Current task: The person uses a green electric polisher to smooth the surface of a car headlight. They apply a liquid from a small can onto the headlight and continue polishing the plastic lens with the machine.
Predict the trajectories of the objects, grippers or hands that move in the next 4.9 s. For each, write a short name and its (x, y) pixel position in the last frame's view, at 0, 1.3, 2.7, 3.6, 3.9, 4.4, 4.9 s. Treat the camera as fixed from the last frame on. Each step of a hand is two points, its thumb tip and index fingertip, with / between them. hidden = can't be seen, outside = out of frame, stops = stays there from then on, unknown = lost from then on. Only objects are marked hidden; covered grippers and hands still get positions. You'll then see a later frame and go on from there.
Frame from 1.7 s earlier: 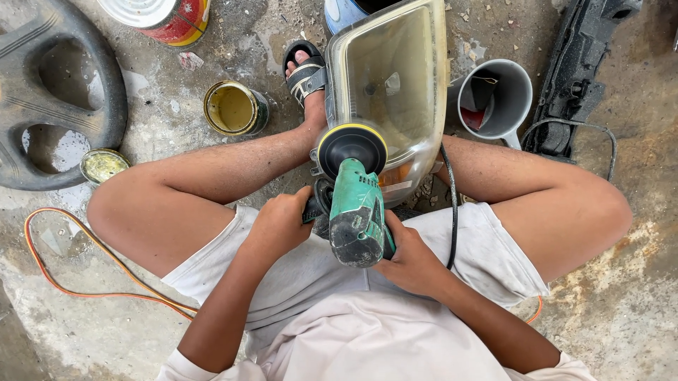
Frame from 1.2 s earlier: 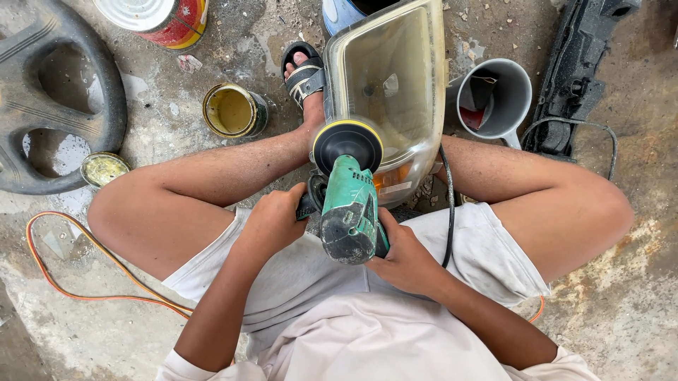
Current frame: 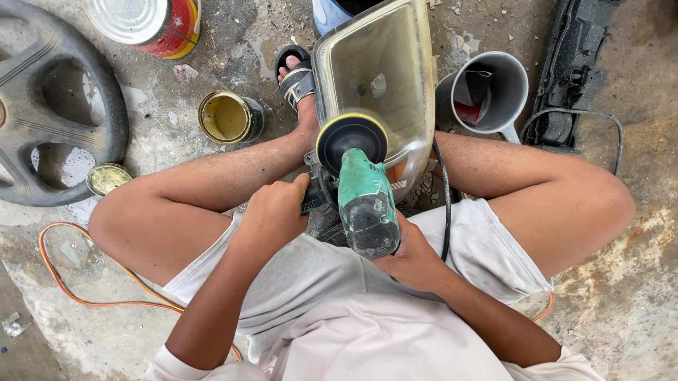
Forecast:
green electric polisher: (363, 194) (401, 199) (463, 199) (479, 195) (475, 189) (408, 189) (394, 203)
left hand: (301, 215)/(301, 188) (350, 205)/(346, 182) (422, 187)/(411, 177) (426, 191)/(418, 179) (435, 208)/(413, 184) (351, 194)/(351, 167) (346, 208)/(345, 181)
right hand: (364, 249)/(363, 204) (386, 250)/(388, 263) (413, 244)/(411, 249) (420, 236)/(419, 242) (420, 236)/(419, 245) (382, 243)/(385, 259) (374, 249)/(384, 272)

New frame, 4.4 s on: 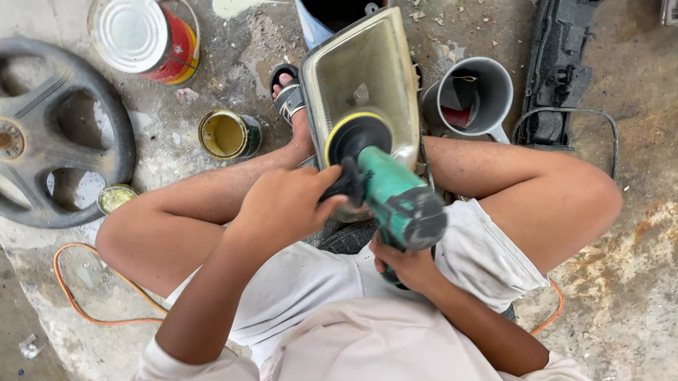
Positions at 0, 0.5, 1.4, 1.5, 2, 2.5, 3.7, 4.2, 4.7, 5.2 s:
green electric polisher: (392, 190) (382, 205) (424, 200) (426, 199) (432, 184) (438, 161) (426, 81) (426, 60) (424, 36) (428, 20)
left hand: (336, 197)/(335, 172) (333, 211)/(333, 186) (373, 196)/(371, 175) (377, 193)/(375, 172) (380, 180)/(376, 163) (379, 164)/(373, 147) (371, 111)/(356, 109) (378, 99)/(355, 96) (377, 84)/(351, 90) (383, 69)/(356, 78)
right hand: (371, 244)/(374, 260) (366, 252)/(376, 274) (394, 243)/(387, 231) (395, 242)/(391, 222) (402, 232)/(400, 209) (410, 209)/(414, 223) (422, 147)/(433, 160) (437, 104)/(447, 143) (437, 79)/(449, 104) (441, 62)/(451, 87)

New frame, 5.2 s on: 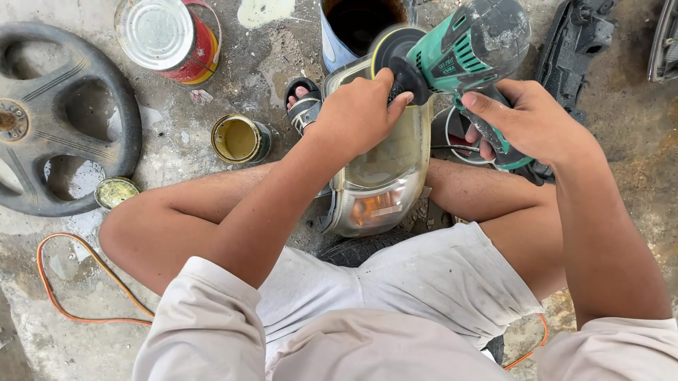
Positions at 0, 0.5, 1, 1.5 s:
green electric polisher: (456, 55) (457, 51) (440, 51) (402, 53)
left hand: (407, 94)/(379, 99) (409, 88)/(382, 92) (395, 92)/(368, 97) (363, 99)/(337, 108)
right hand: (466, 94)/(471, 118) (468, 87)/(474, 110) (452, 92)/(457, 114) (415, 95)/(432, 118)

